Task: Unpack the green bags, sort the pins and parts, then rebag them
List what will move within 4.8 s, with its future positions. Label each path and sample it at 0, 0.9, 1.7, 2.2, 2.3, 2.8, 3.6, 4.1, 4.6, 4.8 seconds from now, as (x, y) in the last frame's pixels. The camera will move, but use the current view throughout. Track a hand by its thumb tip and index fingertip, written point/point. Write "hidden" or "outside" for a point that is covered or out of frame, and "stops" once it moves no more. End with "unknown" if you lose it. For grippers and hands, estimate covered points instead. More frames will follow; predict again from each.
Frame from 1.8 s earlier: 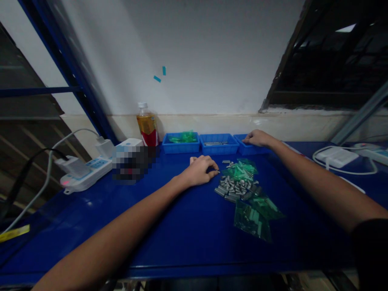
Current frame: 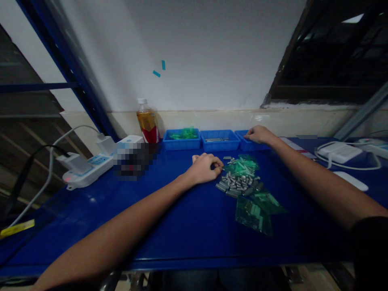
small silver metal pin: (222, 168) (222, 157) (223, 156) (224, 157) (224, 158) (224, 158) (227, 153) (252, 137) hidden hidden
left hand: (220, 168)/(223, 168) (222, 159)/(221, 152) (222, 159)/(222, 153) (222, 158)/(221, 160) (223, 159)/(221, 161) (225, 164)/(224, 159) (227, 164)/(223, 168) (228, 172)/(227, 173) (225, 169)/(227, 171) (221, 159)/(224, 161)
right hand: (245, 136)/(247, 138) (225, 159)/(226, 161) (226, 158)/(225, 160) (225, 161)/(224, 158) (226, 162)/(225, 160) (228, 159)/(227, 162) (231, 155)/(230, 155) (250, 137)/(253, 139) (243, 135)/(247, 137) (235, 146)/(235, 146)

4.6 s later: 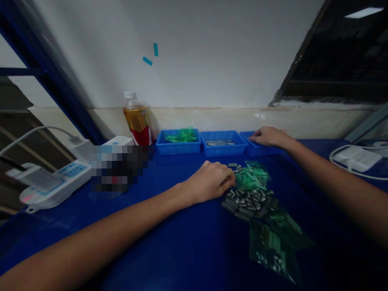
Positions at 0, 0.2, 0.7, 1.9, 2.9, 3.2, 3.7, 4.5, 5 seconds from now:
small silver metal pin: hidden (228, 168) (228, 175) (234, 173) (234, 174) (233, 173) (237, 164) hidden hidden
left hand: (232, 182)/(234, 184) (226, 169)/(230, 171) (228, 172)/(231, 174) (230, 171)/(234, 174) (229, 171)/(231, 178) (229, 176)/(234, 172) (229, 171)/(232, 175) (226, 175)/(226, 173) (230, 174)/(230, 174)
right hand: (250, 138)/(254, 140) (243, 153)/(242, 152) (231, 181)/(230, 173) (236, 177)/(235, 173) (236, 176)/(235, 173) (237, 174)/(237, 174) (240, 166)/(241, 165) (252, 136)/(254, 141) (237, 177)/(235, 174)

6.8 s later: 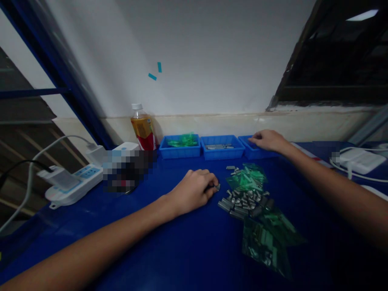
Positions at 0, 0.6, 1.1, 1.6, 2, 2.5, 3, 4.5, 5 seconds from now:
small silver metal pin: (217, 187) (230, 188) (228, 182) (230, 181) (231, 173) (235, 163) (250, 144) hidden hidden
left hand: (215, 190)/(217, 188) (228, 187)/(226, 189) (226, 190)/(228, 181) (229, 183)/(227, 186) (231, 178)/(231, 173) (228, 176)/(232, 177) (226, 191)/(224, 187) (229, 182)/(228, 184) (230, 188)/(230, 182)
right hand: (249, 140)/(252, 144) (231, 191)/(230, 185) (231, 185)/(233, 189) (232, 186)/(231, 184) (236, 175)/(234, 178) (242, 163)/(240, 162) (250, 145)/(252, 148) (232, 186)/(230, 182) (234, 184)/(234, 189)

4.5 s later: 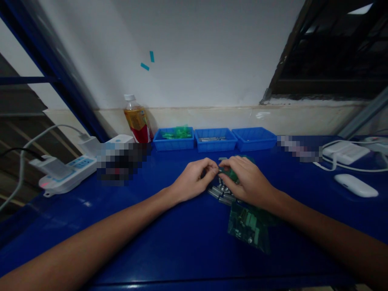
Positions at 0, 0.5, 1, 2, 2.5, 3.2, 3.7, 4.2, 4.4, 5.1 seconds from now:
small silver metal pin: hidden hidden hidden (224, 160) (227, 153) (228, 152) (244, 135) hidden hidden hidden
left hand: (219, 170)/(218, 173) (220, 176)/(220, 171) (220, 168)/(219, 174) (221, 164)/(224, 162) (225, 152)/(220, 155) (226, 152)/(228, 154) (223, 156)/(231, 155) (228, 162)/(227, 164) (228, 163)/(228, 161) (227, 153)/(227, 155)
right hand: (222, 174)/(220, 171) (223, 172)/(224, 177) (224, 169)/(223, 169) (236, 147)/(236, 149) (227, 160)/(228, 157) (230, 157)/(229, 154) (245, 137)/(246, 140) (246, 138)/(249, 142) (248, 135)/(250, 138) (228, 162)/(230, 162)

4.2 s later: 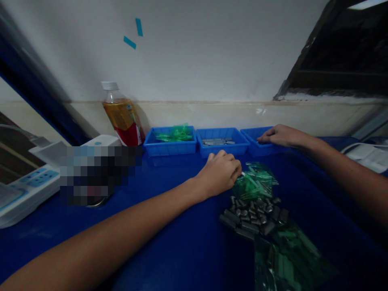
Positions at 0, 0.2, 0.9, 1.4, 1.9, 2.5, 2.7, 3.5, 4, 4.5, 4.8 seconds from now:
small silver metal pin: (242, 174) (243, 174) (245, 172) (242, 175) (258, 145) hidden hidden hidden hidden hidden hidden
small silver metal pin: hidden hidden hidden hidden hidden (229, 182) (234, 187) (242, 185) (257, 137) hidden hidden
small silver metal pin: hidden hidden hidden hidden hidden hidden hidden hidden hidden (229, 184) (238, 185)
left hand: (240, 173)/(238, 175) (240, 174)/(240, 171) (245, 166)/(244, 168) (246, 182)/(243, 183) (232, 194)/(236, 197) (223, 184)/(225, 186) (228, 186)/(231, 189) (242, 185)/(240, 194) (241, 213)/(240, 214) (230, 183)/(228, 183) (242, 183)/(236, 188)
right hand: (257, 140)/(260, 145) (262, 137)/(262, 140) (246, 177)/(248, 176) (249, 179)/(246, 179) (261, 149)/(258, 150) (243, 184)/(246, 175) (240, 192)/(240, 189) (248, 193)/(240, 187) (256, 139)/(259, 142) (247, 175)/(245, 167) (241, 192)/(240, 185)

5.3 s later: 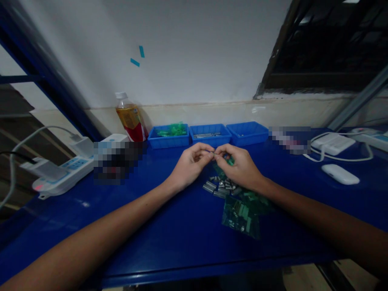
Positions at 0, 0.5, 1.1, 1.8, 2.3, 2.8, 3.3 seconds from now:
small silver metal pin: hidden hidden hidden hidden (212, 168) (214, 160) (214, 156)
left hand: (215, 156)/(213, 152) (215, 151)/(216, 153) (213, 149)/(215, 156) (210, 177)/(209, 179) (210, 169)/(212, 171) (214, 159)/(214, 165) (212, 157)/(213, 158)
right hand: (217, 157)/(215, 157) (219, 153)/(219, 154) (214, 155)/(213, 151) (239, 133)/(237, 133) (236, 134)/(237, 135) (216, 163)/(216, 161) (215, 161)/(215, 160)

